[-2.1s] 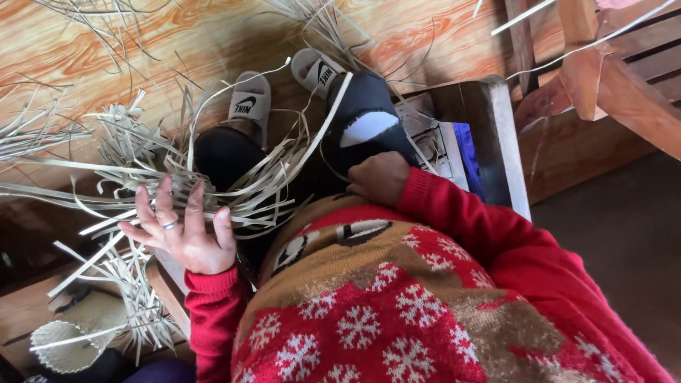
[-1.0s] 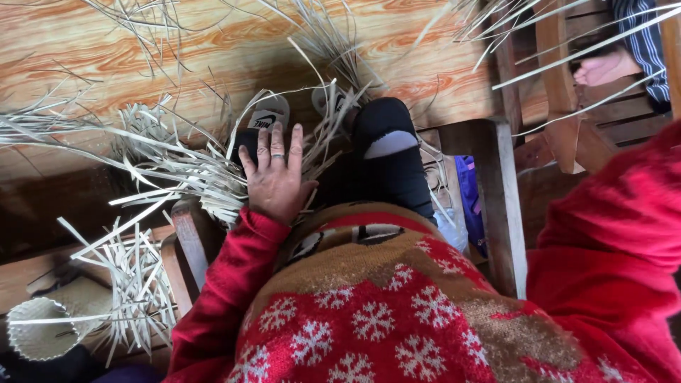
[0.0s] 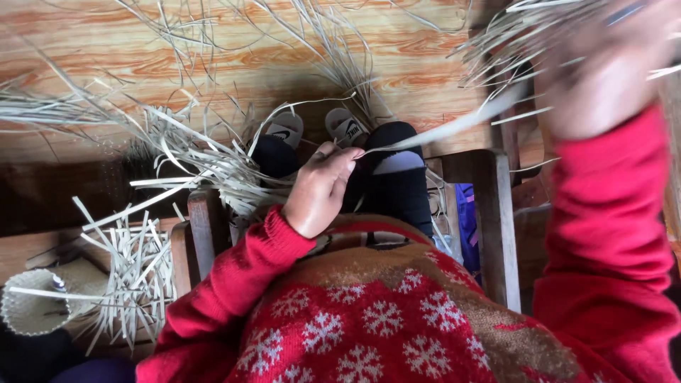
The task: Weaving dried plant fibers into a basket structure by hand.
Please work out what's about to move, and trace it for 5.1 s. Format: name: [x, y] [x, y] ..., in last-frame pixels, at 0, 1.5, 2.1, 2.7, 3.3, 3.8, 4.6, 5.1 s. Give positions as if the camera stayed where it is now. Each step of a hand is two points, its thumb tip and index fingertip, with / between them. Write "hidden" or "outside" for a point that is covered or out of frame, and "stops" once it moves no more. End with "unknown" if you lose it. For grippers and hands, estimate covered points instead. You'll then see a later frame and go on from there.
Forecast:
long dried fiber strip: [436, 134] [336, 143] [257, 199] [257, 199] [230, 168] [222, 171] [201, 205] [244, 163]
left hand: [344, 163]/[361, 150] [113, 166]/[113, 166] [184, 122]/[188, 105] [104, 131]/[97, 111] [208, 179]/[203, 166] [180, 204]/[179, 206] [132, 259]/[136, 265] [234, 184]/[231, 181]
right hand: [570, 24]/[563, 47] [382, 123]/[387, 131] [309, 234]/[317, 233] [334, 214]/[325, 215] [247, 155]/[244, 157] [267, 132]/[266, 135] [262, 143]/[259, 146] [259, 149]/[255, 151]

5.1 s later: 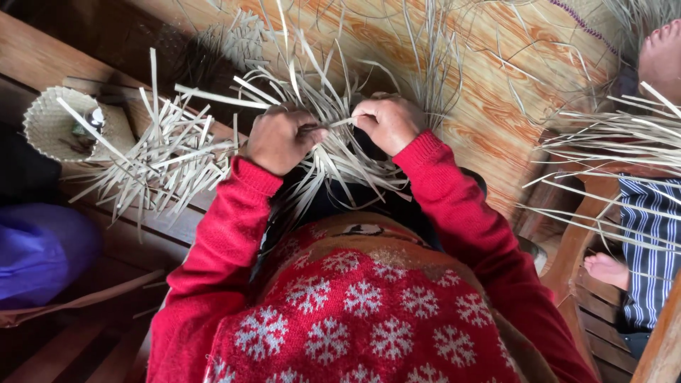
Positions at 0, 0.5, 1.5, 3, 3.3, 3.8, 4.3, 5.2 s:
partly woven fiber basket: [330, 133] [330, 133] [330, 133] [333, 138] [335, 142] [334, 150] stops
long dried fiber strip: [338, 123] [339, 140] [335, 146] [340, 148] [359, 128] [398, 223] [357, 139] [355, 144]
left hand: [319, 136]/[318, 131] [325, 149]/[323, 152] [317, 149]/[322, 151] [335, 155]/[338, 149] [339, 156]/[342, 156] [334, 157]/[342, 150] [334, 155]/[341, 152] [335, 156]/[336, 161]
right hand: [358, 120]/[354, 119] [351, 125]/[347, 116] [348, 146]/[349, 142] [351, 146]/[357, 137] [334, 151]/[342, 150] [340, 179]/[338, 176] [344, 177]/[341, 173] [346, 155]/[346, 150]

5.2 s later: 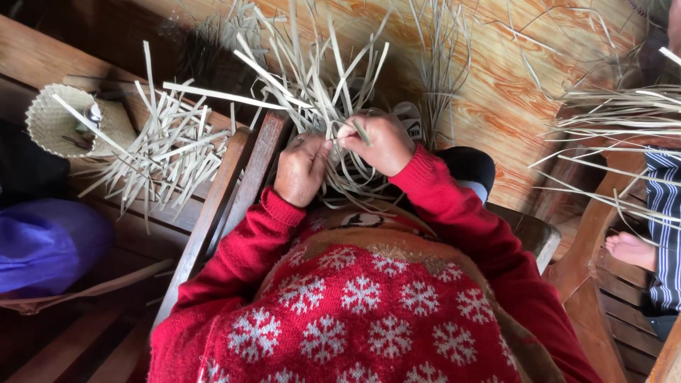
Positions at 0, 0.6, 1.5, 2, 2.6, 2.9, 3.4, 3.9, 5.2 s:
left hand: [331, 141]/[333, 147] [345, 157]/[340, 145] [345, 165]/[339, 147] [343, 166]/[336, 146] [346, 170]/[342, 158] [343, 158]/[342, 151] [347, 167]/[346, 148] [337, 151]/[340, 149] [337, 149]/[332, 163]
right hand: [343, 140]/[342, 134] [332, 137]/[337, 135] [338, 134]/[335, 134] [334, 138]/[332, 137] [324, 136]/[326, 132] [338, 143]/[338, 141] [324, 148]/[330, 141] [335, 133]/[334, 132] [336, 171]/[342, 179]

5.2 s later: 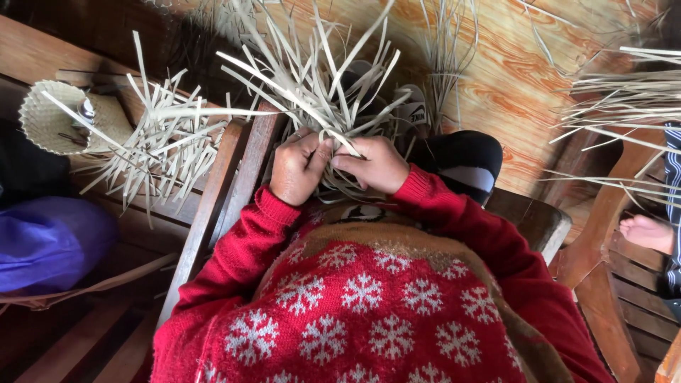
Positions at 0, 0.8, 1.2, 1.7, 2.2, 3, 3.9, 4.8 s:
left hand: [333, 138]/[329, 153] [342, 151]/[339, 150] [342, 145]/[343, 149] [334, 143]/[333, 146] [339, 143]/[332, 150] [345, 160]/[338, 154] [335, 144]/[336, 141] [333, 147]/[331, 147]
right hand: [334, 161]/[340, 170] [348, 146]/[341, 137] [348, 140]/[348, 138] [341, 158]/[345, 159] [331, 137]/[333, 135] [322, 133]/[330, 134] [332, 165]/[349, 171] [364, 135]/[367, 134]

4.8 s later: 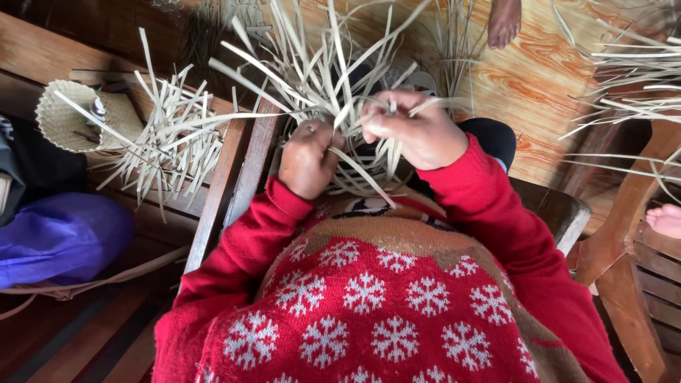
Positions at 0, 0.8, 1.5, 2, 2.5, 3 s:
left hand: [336, 140]/[334, 141] [338, 133]/[337, 131] [332, 133]/[328, 132] [329, 132]/[328, 132] [330, 141]/[334, 138] [337, 132]/[339, 125]
right hand: [365, 127]/[368, 126] [351, 135]/[355, 132] [338, 156]/[362, 180] [346, 158]/[346, 151] [352, 137]/[353, 137] [347, 136]/[352, 135]

